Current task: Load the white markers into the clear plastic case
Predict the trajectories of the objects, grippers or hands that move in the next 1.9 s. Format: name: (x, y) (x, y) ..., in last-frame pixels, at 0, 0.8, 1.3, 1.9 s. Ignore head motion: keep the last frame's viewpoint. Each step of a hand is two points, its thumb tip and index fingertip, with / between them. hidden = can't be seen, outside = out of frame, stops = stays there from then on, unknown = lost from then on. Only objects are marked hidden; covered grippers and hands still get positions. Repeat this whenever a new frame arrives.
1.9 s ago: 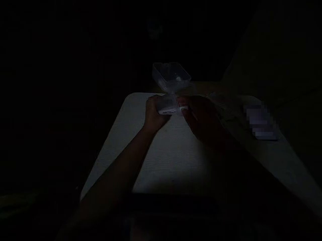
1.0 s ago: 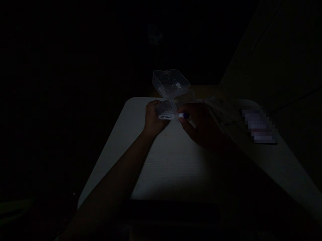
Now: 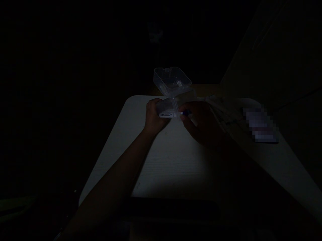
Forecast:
right hand: (182, 116)/(176, 112) (182, 116)/(177, 112) (205, 102)/(211, 86) (204, 112)/(204, 103)

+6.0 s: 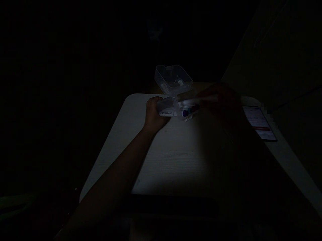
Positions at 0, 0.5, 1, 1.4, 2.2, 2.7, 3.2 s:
white marker with red cap: (199, 100) (192, 104) (196, 100) (190, 104) (182, 104) stops
right hand: (200, 101)/(199, 97) (192, 107)/(193, 102) (199, 101)/(197, 96) (197, 104)/(194, 103) (196, 106)/(186, 104) (195, 108)/(184, 104) (194, 109)/(183, 103)

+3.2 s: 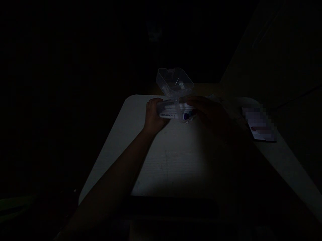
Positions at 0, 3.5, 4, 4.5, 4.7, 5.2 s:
white marker with magenta cap: hidden hidden hidden (187, 106) (184, 106) (179, 109)

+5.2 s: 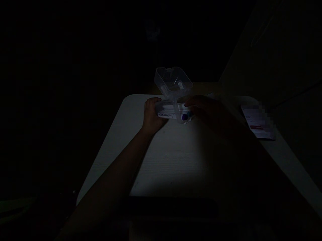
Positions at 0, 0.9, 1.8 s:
right hand: (191, 106)/(182, 106) (187, 107)/(179, 107) (183, 110)/(179, 102)

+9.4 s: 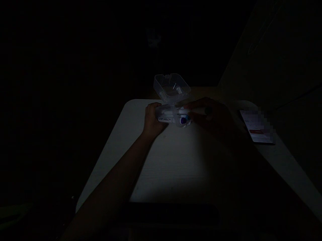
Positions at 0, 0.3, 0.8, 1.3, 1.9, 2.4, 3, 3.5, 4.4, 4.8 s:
white marker with green cap: (192, 111) (186, 113) (182, 114) (180, 114) (180, 115) (179, 114) (177, 114) (176, 113) stops
right hand: (187, 114)/(186, 109) (184, 117)/(183, 112) (186, 119)/(182, 114) (187, 118)/(181, 115) (187, 118)/(180, 114) (187, 117)/(181, 112) (187, 116)/(182, 111) (187, 115)/(181, 111) (203, 105)/(198, 95) (200, 114)/(204, 102)

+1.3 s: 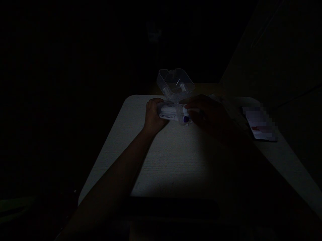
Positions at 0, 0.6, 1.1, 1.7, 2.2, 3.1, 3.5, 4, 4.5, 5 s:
right hand: (189, 113)/(183, 110) (188, 113)/(181, 109) (188, 113)/(182, 108) (189, 111)/(183, 107) (189, 111)/(182, 107) (205, 100)/(201, 90) (201, 111)/(205, 98) (201, 113)/(204, 104) (199, 114)/(200, 102) (202, 114)/(199, 111)

